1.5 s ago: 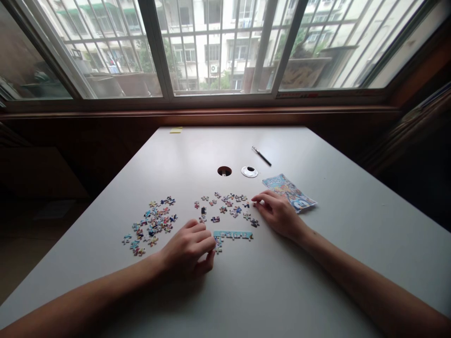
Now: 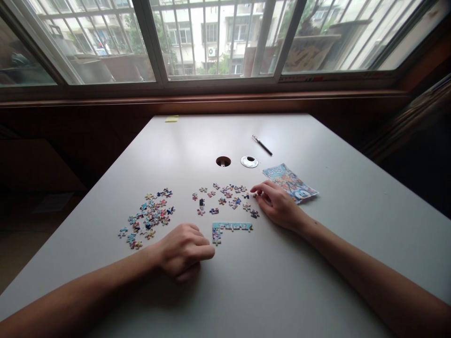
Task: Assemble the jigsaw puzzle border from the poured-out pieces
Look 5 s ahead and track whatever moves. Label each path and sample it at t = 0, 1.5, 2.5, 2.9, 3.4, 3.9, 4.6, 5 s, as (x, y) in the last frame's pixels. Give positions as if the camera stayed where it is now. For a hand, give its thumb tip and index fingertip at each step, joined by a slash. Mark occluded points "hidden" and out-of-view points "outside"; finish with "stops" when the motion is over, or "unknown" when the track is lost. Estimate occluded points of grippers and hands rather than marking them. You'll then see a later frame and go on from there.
right hand: (258, 196)/(251, 194) (258, 196)/(250, 194) (259, 194)/(251, 190) (261, 192)/(253, 193) (263, 190)/(256, 188) stops

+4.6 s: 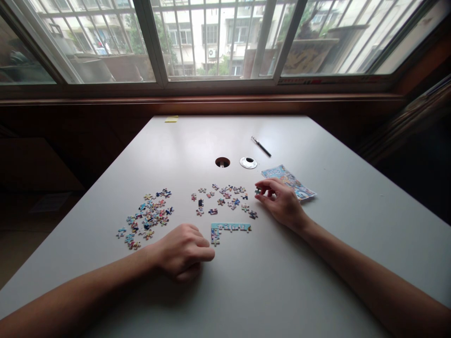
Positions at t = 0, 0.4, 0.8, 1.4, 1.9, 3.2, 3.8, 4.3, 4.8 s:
turquoise jigsaw piece: (259, 191) (258, 191) (255, 192) (252, 195) stops
right hand: (256, 193)/(255, 187) (257, 192)/(254, 188) (256, 195)/(255, 191) (255, 197)/(252, 196) stops

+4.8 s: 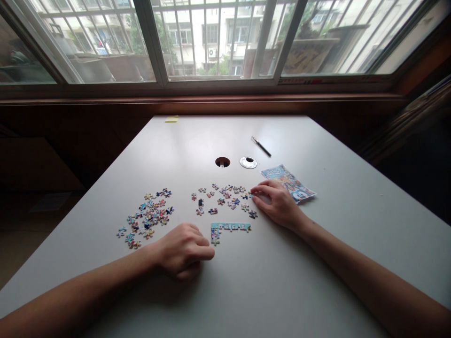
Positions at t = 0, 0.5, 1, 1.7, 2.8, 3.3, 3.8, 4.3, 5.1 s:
greenish multicolored jigsaw edge piece: (202, 190) (202, 190) (202, 190) (202, 190) (202, 190) (202, 189) (212, 222) (218, 252) (216, 249)
left hand: (196, 263)/(195, 260) (196, 263)/(195, 260) (196, 262)/(195, 258) (197, 262)/(195, 259) (200, 221)/(203, 225) (208, 190)/(209, 193) (209, 224)/(213, 220) (213, 262)/(216, 255) (199, 249)/(212, 249)
right hand: (254, 196)/(251, 193) (254, 196)/(251, 193) (255, 196)/(251, 192) (259, 198)/(252, 197) (257, 195)/(253, 193) (259, 196)/(254, 193) (258, 204)/(253, 204) (228, 256)/(227, 256) (227, 247)/(226, 248)

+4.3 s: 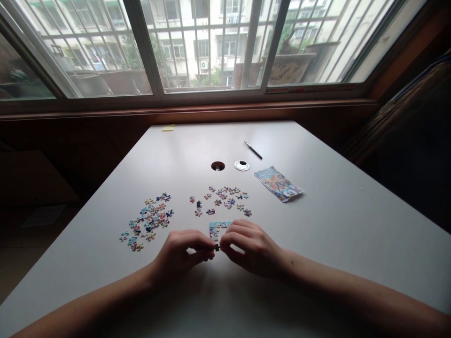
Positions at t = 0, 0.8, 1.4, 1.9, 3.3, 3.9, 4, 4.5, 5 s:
left hand: (212, 256)/(215, 249) (199, 246)/(211, 245) (203, 249)/(213, 248) stops

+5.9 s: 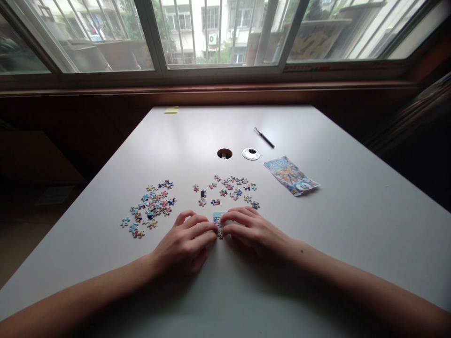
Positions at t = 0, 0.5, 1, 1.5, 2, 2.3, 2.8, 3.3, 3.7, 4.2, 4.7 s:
left hand: (205, 243)/(219, 239) (206, 241)/(221, 230) (209, 244)/(222, 230) (205, 251)/(201, 261) (206, 256)/(201, 264) (205, 256)/(200, 264) (201, 258)/(201, 263) (208, 245)/(207, 250) (199, 203)/(204, 196) (204, 201)/(211, 198) (212, 206)/(223, 205)
right hand: (234, 235)/(223, 236) (239, 216)/(234, 218) (237, 216)/(231, 219) (264, 191)/(254, 188) (262, 200)/(249, 196) (257, 195)/(249, 192) (254, 195)/(248, 192) (254, 195)/(249, 192) (255, 195)/(249, 193) (263, 192)/(258, 190) (257, 189)/(255, 186)

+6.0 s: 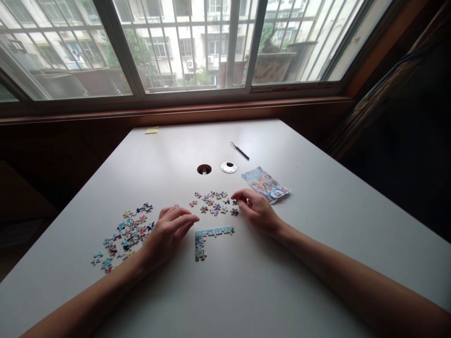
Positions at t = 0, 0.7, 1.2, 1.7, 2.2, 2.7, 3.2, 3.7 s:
left hand: (190, 223)/(198, 221) (188, 223)/(198, 218) (191, 225)/(195, 221) (194, 230)/(195, 221) (195, 231)/(192, 228) (192, 228)/(193, 223) (195, 233)/(188, 229) (191, 227)/(196, 222)
right hand: (240, 202)/(233, 201) (236, 204)/(232, 201) (237, 204)/(234, 201) (234, 204)/(232, 198) (232, 205)/(232, 199) stops

